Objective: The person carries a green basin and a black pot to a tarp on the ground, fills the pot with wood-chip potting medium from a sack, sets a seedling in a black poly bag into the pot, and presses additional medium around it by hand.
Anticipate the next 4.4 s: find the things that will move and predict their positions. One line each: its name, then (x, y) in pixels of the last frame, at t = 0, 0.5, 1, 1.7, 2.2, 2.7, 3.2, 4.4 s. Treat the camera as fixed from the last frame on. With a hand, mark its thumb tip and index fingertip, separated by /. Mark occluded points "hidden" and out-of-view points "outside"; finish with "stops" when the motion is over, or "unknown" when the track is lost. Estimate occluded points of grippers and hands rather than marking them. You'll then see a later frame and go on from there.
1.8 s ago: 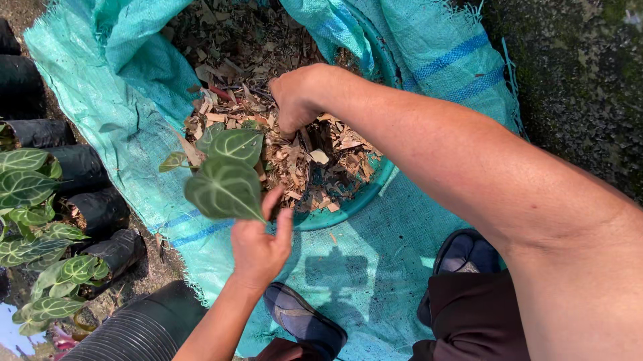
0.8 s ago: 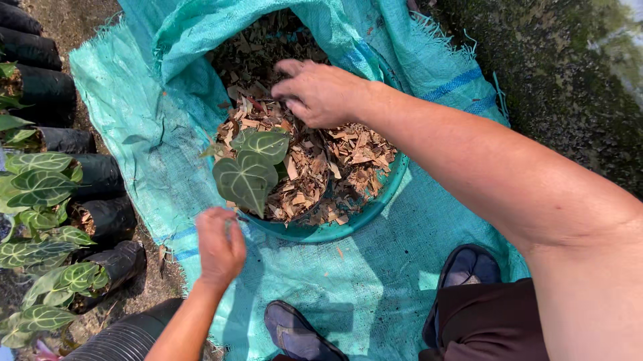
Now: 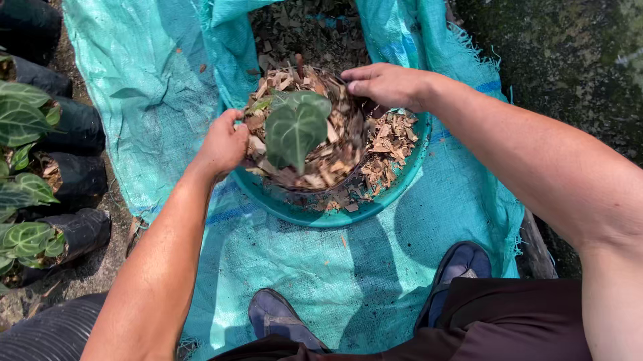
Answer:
left hand: (251, 126)/(256, 120) (278, 117)/(277, 85) (284, 140)/(283, 123) (259, 100)/(265, 85) (275, 154)/(267, 111) (289, 152)/(281, 145) (293, 201)/(293, 184) (259, 102)/(263, 89)
right hand: (350, 86)/(341, 76) (371, 83)/(361, 67) (336, 143)/(327, 111) (345, 93)/(332, 74) (351, 80)/(346, 74) (377, 72)/(373, 61) (363, 179)/(349, 161) (310, 73)/(296, 71)

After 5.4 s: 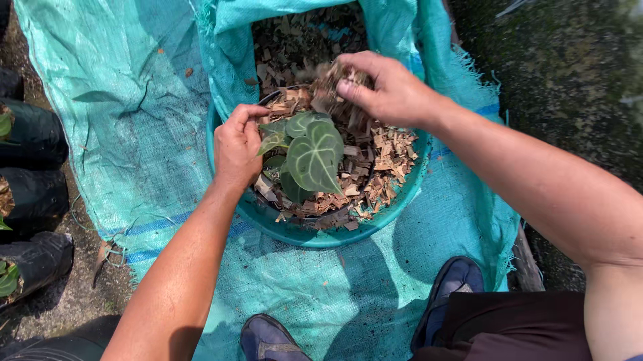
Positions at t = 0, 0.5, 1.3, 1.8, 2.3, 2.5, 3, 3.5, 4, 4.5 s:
black pot with leafy seedling: (312, 152) (312, 152) (308, 132) (306, 141) (306, 141) (306, 141) (306, 141) (293, 140) (290, 142) (286, 149)
left hand: (251, 119)/(262, 111) (229, 138)/(229, 130) (250, 161)/(241, 118) (244, 148)/(237, 110) (254, 115)/(278, 92) (238, 126)/(252, 100) (291, 217)/(293, 197) (258, 211)/(271, 193) (269, 213)/(283, 194) (267, 215)/(281, 202)
right hand: (344, 89)/(341, 62) (360, 132)/(359, 102) (381, 158)/(368, 143) (375, 97)/(367, 77) (340, 108)/(317, 76) (346, 108)/(332, 83) (361, 182)/(352, 159) (361, 187)/(341, 170) (351, 172)/(339, 146) (341, 191)/(337, 175)

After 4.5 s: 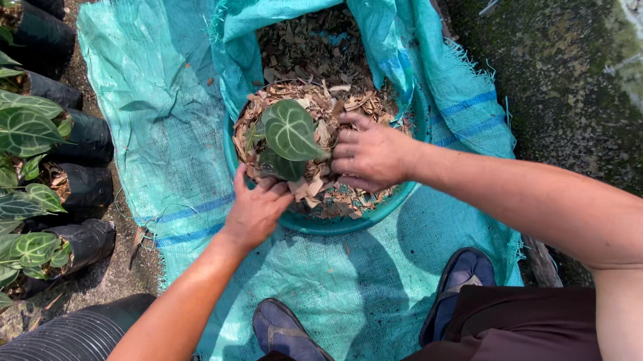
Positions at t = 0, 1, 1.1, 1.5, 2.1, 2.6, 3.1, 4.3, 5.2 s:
black pot with leafy seedling: (291, 140) (304, 151) (307, 152) (302, 147) (301, 145) (301, 145) (321, 126) (323, 129) (324, 133)
left hand: (277, 204)/(291, 193) (258, 138)/(266, 141) (258, 135)/(265, 136) (266, 164)/(270, 135) (294, 224)/(296, 205) (297, 221)/(305, 202) (306, 211)/(322, 188) (272, 117)/(280, 100) (266, 121)/(277, 116)
right hand: (344, 180)/(341, 166) (338, 111)/(335, 105) (344, 117)/(341, 108) (348, 136)/(345, 106) (359, 190)/(345, 179) (351, 201)/(341, 189) (394, 135)/(371, 127) (354, 90)/(342, 67) (362, 87)/(353, 77)

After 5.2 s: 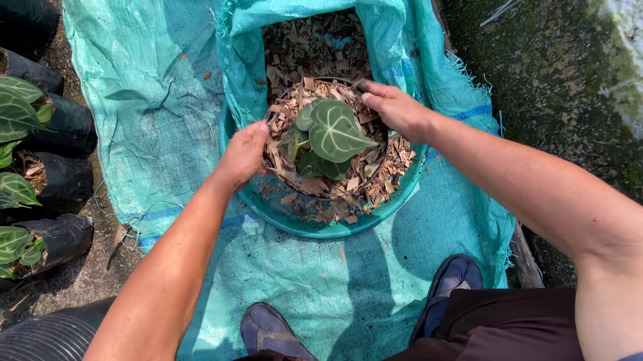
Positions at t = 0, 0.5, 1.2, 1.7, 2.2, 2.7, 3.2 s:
black pot with leafy seedling: (325, 137) (327, 157) stops
left hand: (266, 121)/(275, 117) (288, 113)/(298, 98) (264, 150)/(270, 135) (297, 218)/(289, 184) (297, 223)/(305, 210) (310, 230)/(318, 219) (271, 221)/(280, 204)
right hand: (364, 93)/(353, 83) (340, 105)/(325, 81) (369, 124)/(357, 107) (382, 166)/(368, 144) (383, 212)/(376, 196) (364, 234)/(346, 216) (371, 202)/(366, 185)

